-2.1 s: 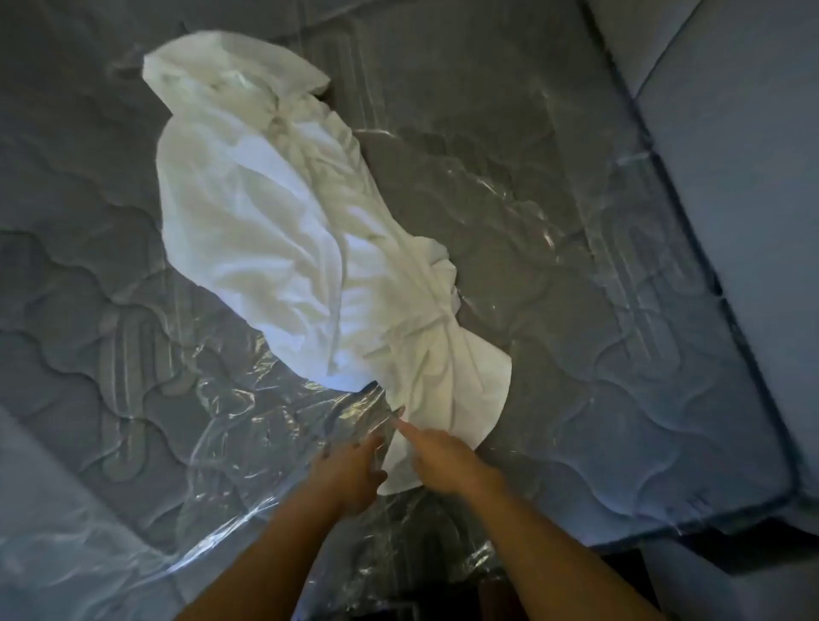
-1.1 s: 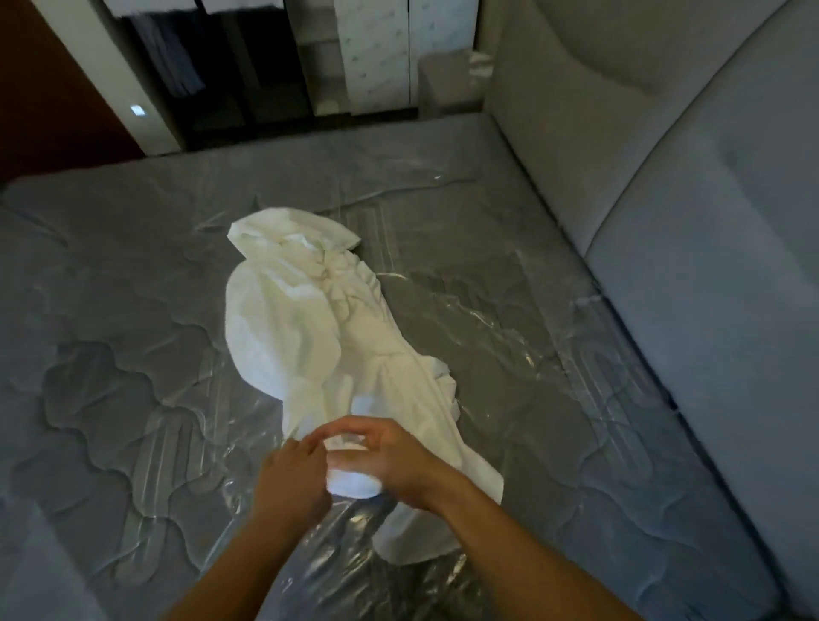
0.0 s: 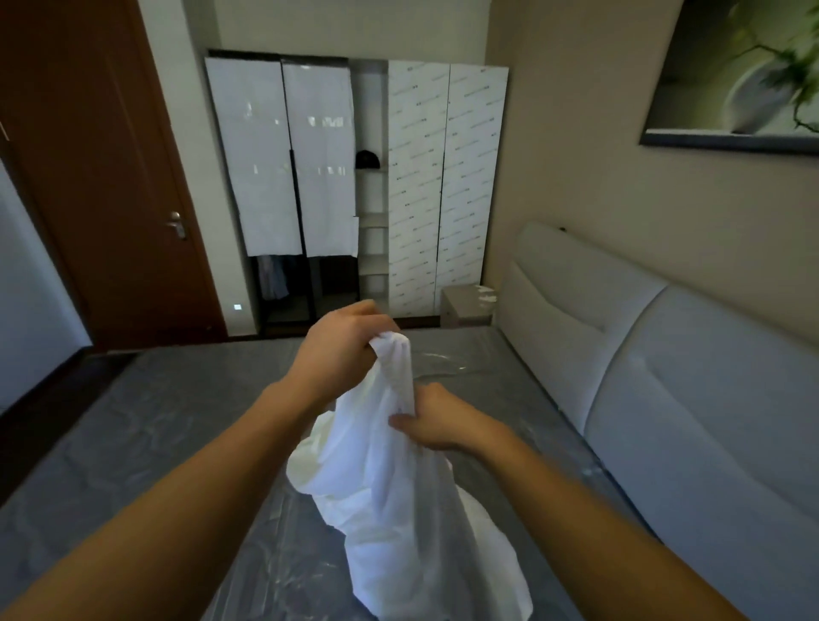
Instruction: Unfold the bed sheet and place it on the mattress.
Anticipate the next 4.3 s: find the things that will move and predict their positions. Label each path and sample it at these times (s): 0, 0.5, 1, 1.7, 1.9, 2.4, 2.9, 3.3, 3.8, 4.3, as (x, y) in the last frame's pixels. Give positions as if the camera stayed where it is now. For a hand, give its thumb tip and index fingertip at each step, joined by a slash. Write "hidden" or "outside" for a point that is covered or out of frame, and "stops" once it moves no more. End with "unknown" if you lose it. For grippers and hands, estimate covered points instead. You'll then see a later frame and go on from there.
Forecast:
white bed sheet: (397, 493) (405, 486) (375, 452) (346, 479) (357, 495) (310, 497) (167, 523) (55, 514) (16, 544) outside
left hand: (376, 339)/(396, 338) (415, 381)/(369, 332) (291, 390)/(294, 407) (327, 342)/(338, 337) (346, 330)/(343, 326) (253, 313)/(226, 297) (53, 347)/(72, 351) outside outside outside
right hand: (381, 419)/(390, 401) (392, 324)/(393, 290) (456, 261)/(441, 215) (306, 331)/(307, 289) (330, 358)/(354, 318) (287, 420)/(294, 431) (28, 437)/(83, 362) (55, 398)/(51, 413) outside outside

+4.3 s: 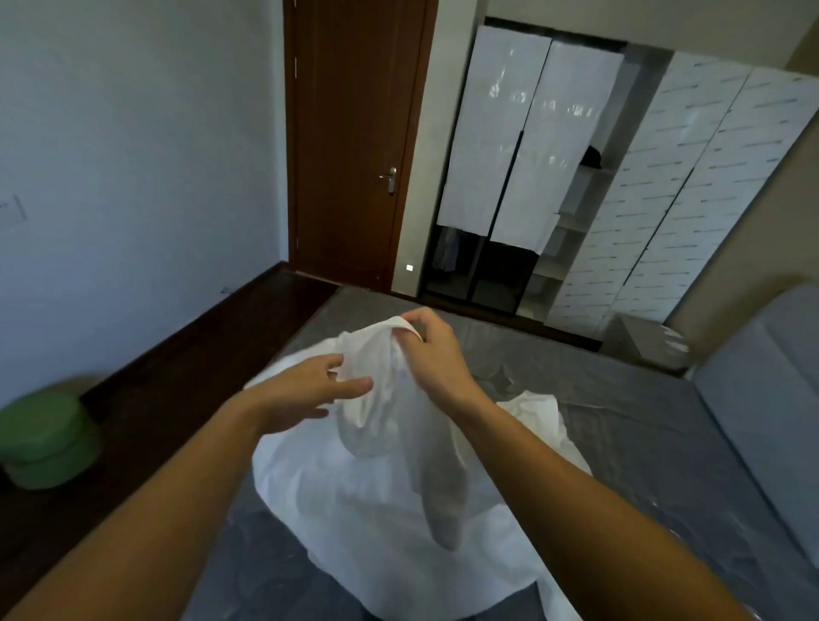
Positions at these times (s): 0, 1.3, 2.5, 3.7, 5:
white bed sheet: (403, 480) (380, 461) (359, 460) (516, 519) outside
left hand: (373, 378)/(365, 366) (246, 279)/(247, 292) (192, 267)/(161, 279) (423, 375)/(422, 367) outside
right hand: (397, 325)/(391, 326) (415, 384)/(422, 397) (449, 432)/(456, 421) (684, 552)/(701, 557) outside

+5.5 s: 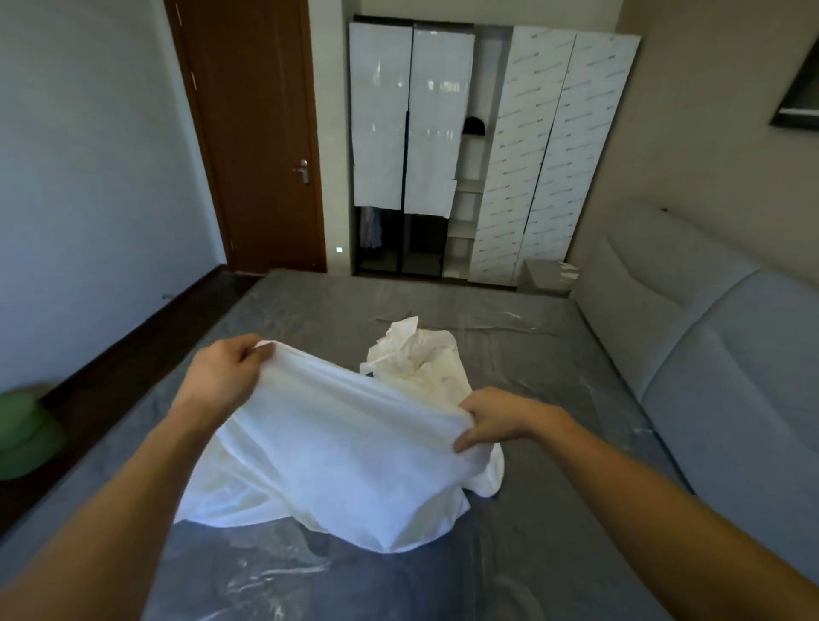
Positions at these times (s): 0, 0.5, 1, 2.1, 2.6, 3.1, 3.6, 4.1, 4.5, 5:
white bed sheet: (358, 448) (378, 470) (558, 456) (661, 475) (615, 481) (664, 492) (811, 518) (699, 487) (692, 494) (680, 494)
left hand: (269, 346)/(272, 361) (334, 418)/(361, 419) (539, 418)/(556, 421) (743, 553)/(743, 553) (746, 568)/(745, 558) (782, 550)/(789, 543) outside (782, 495)/(805, 493) (815, 536)/outside (696, 531)/(708, 542)
right hand: (447, 444)/(457, 432) (490, 476)/(490, 455) outside outside outside outside outside outside outside outside

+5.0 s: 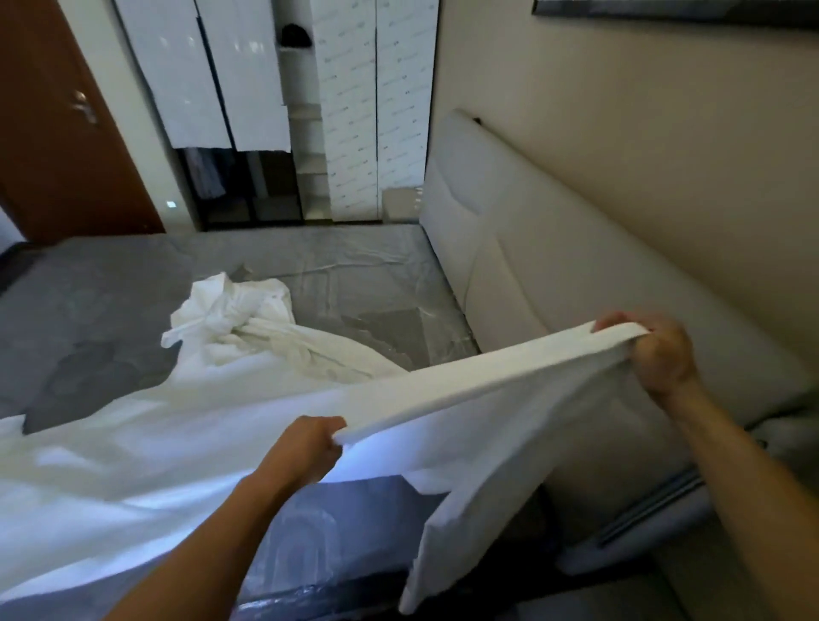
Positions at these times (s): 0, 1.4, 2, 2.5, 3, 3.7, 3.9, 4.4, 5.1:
white bed sheet: (269, 416) (131, 445) outside outside outside outside outside hidden hidden
left hand: (340, 440)/(341, 448) (172, 460)/(168, 469) outside outside outside outside outside outside unknown
right hand: (621, 338)/(593, 334) (257, 363)/(246, 369) outside outside outside outside outside outside unknown

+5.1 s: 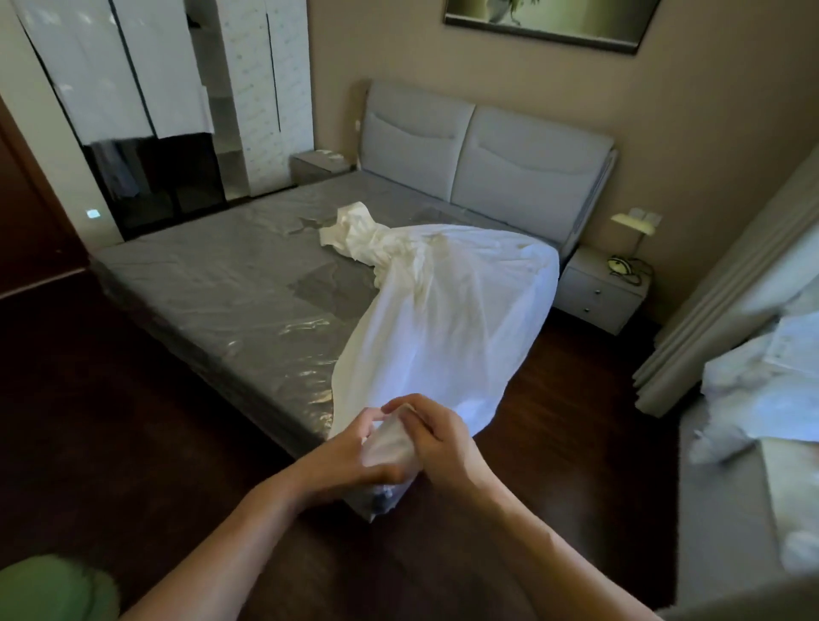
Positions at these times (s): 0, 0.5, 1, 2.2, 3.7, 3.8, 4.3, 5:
white bed sheet: (442, 314) (401, 290) (373, 237) (296, 208) (277, 190) (271, 191) (247, 166) (298, 179)
left hand: (406, 472)/(400, 422) (376, 387)/(358, 397) (338, 328)/(335, 319) (314, 293)/(307, 287) (262, 221)/(261, 221) (249, 211)/(250, 210) (246, 200)/(243, 199) (263, 179)/(269, 176)
right hand: (405, 410)/(387, 408) (500, 407)/(512, 399) (341, 293)/(328, 289) (325, 263)/(344, 264) (327, 252)/(314, 253) (332, 265)/(328, 261) (230, 194)/(235, 199) (255, 200)/(278, 179)

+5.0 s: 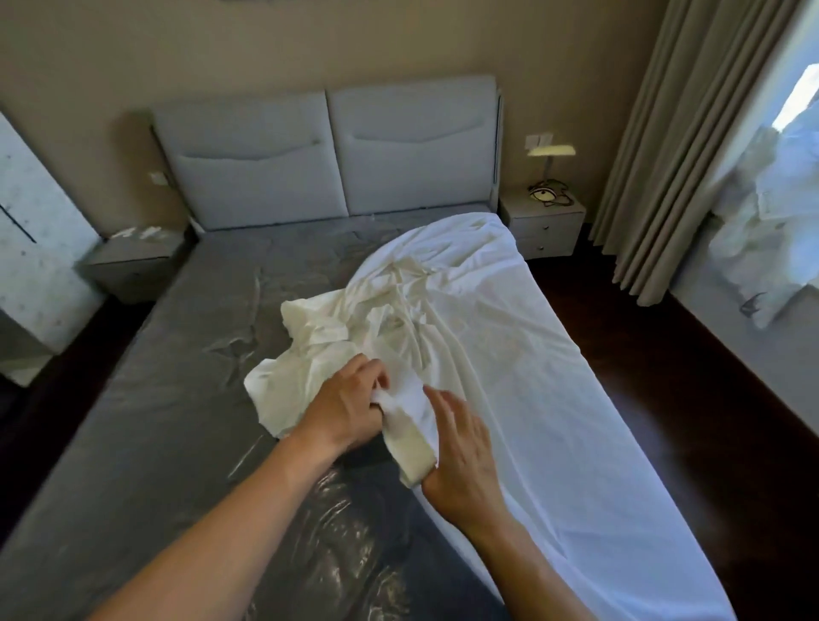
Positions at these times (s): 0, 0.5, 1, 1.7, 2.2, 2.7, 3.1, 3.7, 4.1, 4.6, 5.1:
white bed sheet: (461, 365) (399, 349) (292, 350) (243, 335) (301, 344) (279, 366) (113, 376) (95, 392) (32, 401) (56, 397) outside
left hand: (377, 407)/(385, 393) (332, 380)/(339, 372) (315, 420)/(320, 411) (234, 361)/(259, 344) (215, 374)/(216, 381) (189, 431)/(232, 415) (111, 489)/(106, 491) (75, 423)/(59, 433) (8, 410)/(12, 420) (10, 389)/(3, 395) outside
right hand: (402, 459)/(423, 390) (500, 383)/(488, 379) (315, 445)/(323, 442) (346, 406)/(344, 405) (239, 403)/(273, 383) (269, 431)/(228, 424) (91, 496)/(88, 461) outside (17, 453)/(23, 426) (94, 551)/(109, 515) outside

